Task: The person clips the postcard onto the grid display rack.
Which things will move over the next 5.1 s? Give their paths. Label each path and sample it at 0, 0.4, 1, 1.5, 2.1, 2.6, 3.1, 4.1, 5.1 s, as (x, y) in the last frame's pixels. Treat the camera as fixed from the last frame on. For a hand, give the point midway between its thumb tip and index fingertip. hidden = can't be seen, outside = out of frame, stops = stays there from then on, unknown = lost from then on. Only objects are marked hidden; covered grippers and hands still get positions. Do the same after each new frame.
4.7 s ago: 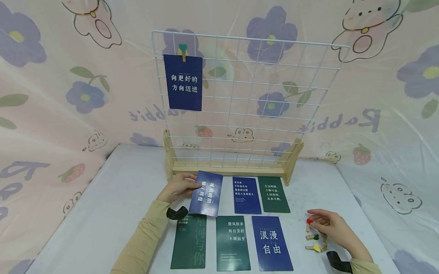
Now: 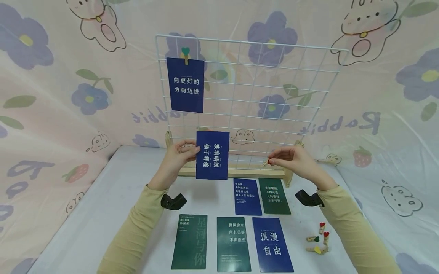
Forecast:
blue postcard with sideways white text: (213, 155) (217, 144) (222, 125) (223, 112) (226, 100) (226, 90) stops
wooden clip with red heart: (268, 162) (267, 149) (259, 129) (254, 109) (249, 82) (243, 56) (236, 54) (229, 59) (226, 59)
left hand: (199, 146) (203, 136) (207, 119) (207, 106) (211, 92) (210, 82) (210, 81) stops
right hand: (272, 161) (271, 147) (264, 126) (259, 104) (255, 75) (249, 48) (241, 45) (233, 49) (233, 50)

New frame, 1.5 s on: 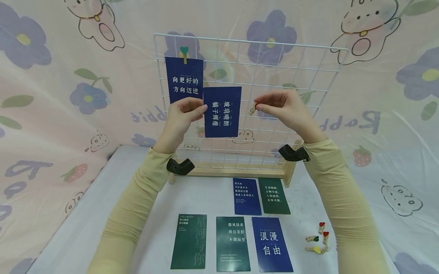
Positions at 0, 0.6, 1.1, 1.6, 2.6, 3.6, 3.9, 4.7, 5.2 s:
blue postcard with sideways white text: (222, 112) (225, 100) (225, 90) stops
wooden clip with red heart: (254, 108) (248, 81) (242, 55) (235, 53) (228, 58) stops
left hand: (206, 105) (209, 92) (209, 81) (209, 80) (210, 78) (209, 77) (208, 79) (207, 96) (207, 122)
right hand: (259, 103) (254, 75) (248, 47) (240, 44) (232, 48) (232, 49) (244, 60) (258, 86) (267, 107)

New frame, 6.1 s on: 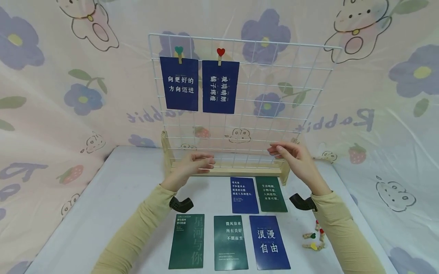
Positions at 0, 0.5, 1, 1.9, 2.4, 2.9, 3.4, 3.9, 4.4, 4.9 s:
left hand: (213, 160) (217, 169) (218, 178) (227, 188) (230, 185) (231, 182) (234, 184) stops
right hand: (276, 147) (287, 165) (289, 177) (289, 199) (295, 205) (306, 208) (310, 209) (311, 211) (313, 213) (314, 213)

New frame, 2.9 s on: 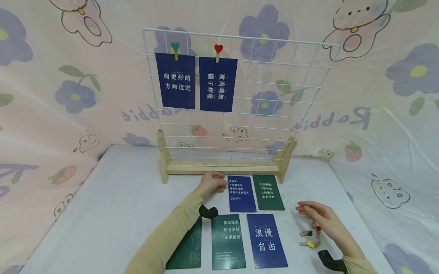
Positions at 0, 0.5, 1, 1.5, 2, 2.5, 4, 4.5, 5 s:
blue postcard with four lines of small text: (241, 193) (242, 193) (242, 194) (240, 194) (237, 194) (233, 195) stops
right hand: (303, 206) (308, 208) (308, 209) (310, 211) (311, 211) (311, 210) (317, 210) (321, 209) (326, 210)

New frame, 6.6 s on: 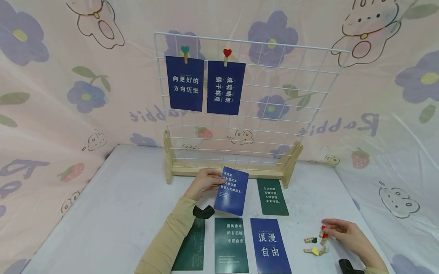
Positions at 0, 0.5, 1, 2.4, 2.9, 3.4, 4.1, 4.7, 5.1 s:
blue postcard with four lines of small text: (231, 191) (230, 188) (230, 187) (230, 180) (231, 179) (236, 174) (241, 167) (249, 157) (251, 144)
wooden clip with red heart: (322, 231) (322, 231) (321, 230) (298, 204) (292, 193) (286, 187) (279, 173) (281, 158) (278, 144)
left hand: (226, 179) (224, 177) (224, 175) (222, 169) (223, 169) (226, 165) (228, 158) (237, 146) (240, 133)
right hand: (327, 227) (326, 229) (326, 230) (306, 204) (298, 193) (290, 184) (283, 171) (287, 155) (285, 141)

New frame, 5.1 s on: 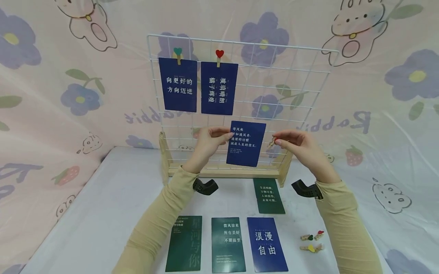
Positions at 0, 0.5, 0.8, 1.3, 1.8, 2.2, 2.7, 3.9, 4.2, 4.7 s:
blue postcard with four lines of small text: (246, 144) (246, 130) (247, 120) (248, 108) (251, 101) (253, 98) (254, 93) stops
wooden clip with red heart: (272, 143) (272, 126) (270, 115) (271, 102) (273, 83) (273, 72) (273, 62) (266, 63) stops
left hand: (234, 132) (233, 119) (233, 109) (234, 97) (238, 88) (240, 85) (241, 80) (243, 78) stops
right hand: (278, 140) (278, 122) (275, 113) (277, 97) (279, 78) (281, 66) (280, 55) (273, 54) (271, 54) (268, 55)

